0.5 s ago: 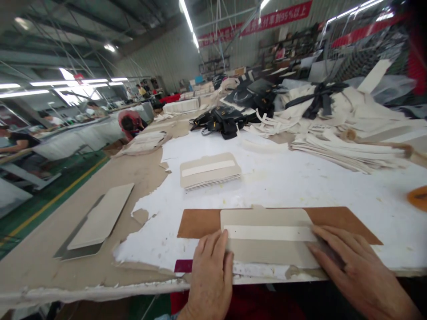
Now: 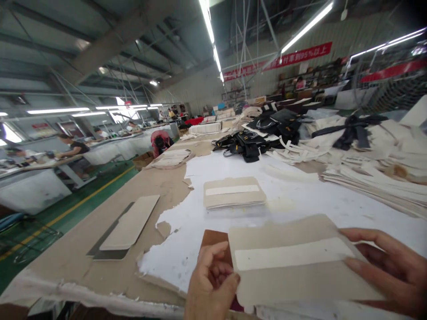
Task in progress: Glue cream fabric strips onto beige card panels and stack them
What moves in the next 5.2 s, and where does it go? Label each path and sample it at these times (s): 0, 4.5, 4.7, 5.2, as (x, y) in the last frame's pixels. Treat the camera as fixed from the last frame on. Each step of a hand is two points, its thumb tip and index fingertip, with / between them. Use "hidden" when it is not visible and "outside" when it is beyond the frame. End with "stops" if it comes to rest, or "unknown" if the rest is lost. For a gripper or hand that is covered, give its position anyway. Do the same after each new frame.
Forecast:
beige card panel with cream strip: (294, 260) (237, 189) stops
beige card panel: (131, 222) (148, 186) (241, 189) (318, 292)
left hand: (231, 273)/(226, 245) (117, 203)/(123, 190) (183, 221)/(195, 201) (272, 300)/(287, 291)

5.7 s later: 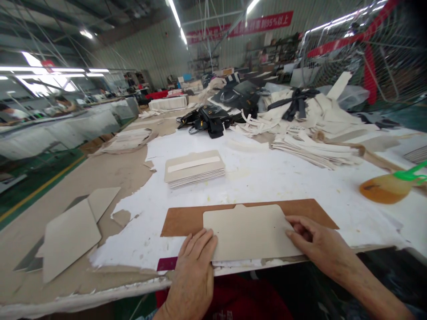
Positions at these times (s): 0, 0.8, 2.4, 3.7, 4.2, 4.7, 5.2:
glue bottle with green nozzle: (386, 188) (386, 188) (367, 200) (318, 227) (310, 227) (305, 222) (313, 226)
left hand: (201, 264)/(218, 239) (240, 254)/(246, 239) (239, 246)/(244, 234) (244, 248)/(247, 234) (242, 249)/(247, 234) stops
right hand: (289, 228)/(282, 223) (287, 227)/(282, 225) (379, 190)/(357, 187) (317, 232)/(318, 220) (313, 233)/(309, 226) (306, 227)/(303, 221) (314, 232)/(312, 225)

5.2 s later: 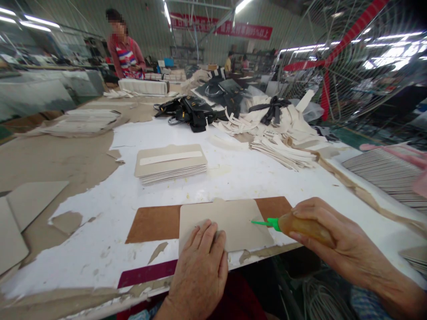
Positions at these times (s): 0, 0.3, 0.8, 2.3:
beige card panel: (225, 226) (224, 227) (225, 227) (220, 237)
glue bottle with green nozzle: (302, 228) (302, 228) (296, 223) (228, 225)
left hand: (220, 252)/(226, 235) (221, 251)/(226, 234) (222, 251)/(227, 237) (226, 259)/(222, 248)
right hand: (292, 230)/(291, 223) (293, 231)/(293, 220) (288, 225)/(288, 214) (218, 229)/(218, 220)

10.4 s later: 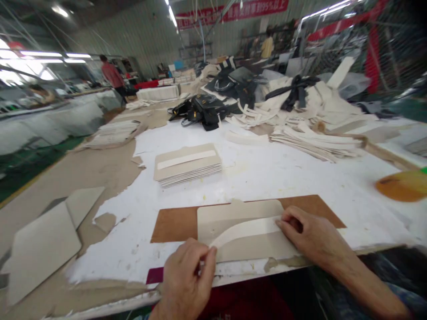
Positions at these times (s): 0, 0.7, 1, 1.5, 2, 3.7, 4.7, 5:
beige card panel: (246, 230) (246, 230) (246, 230) (246, 230) (244, 231) hidden (181, 161) (181, 161)
cream fabric strip: (244, 228) (244, 229) (244, 228) (244, 228) (245, 227) hidden (182, 160) (181, 160)
left hand: (207, 248)/(208, 262) (200, 233)/(201, 246) (201, 232)/(201, 244) (201, 233)/(201, 242) (205, 239)/(212, 239) unknown
right hand: (280, 222)/(285, 227) (280, 222)/(284, 230) (279, 224)/(284, 229) (278, 223)/(284, 230) (279, 221)/(276, 224) unknown

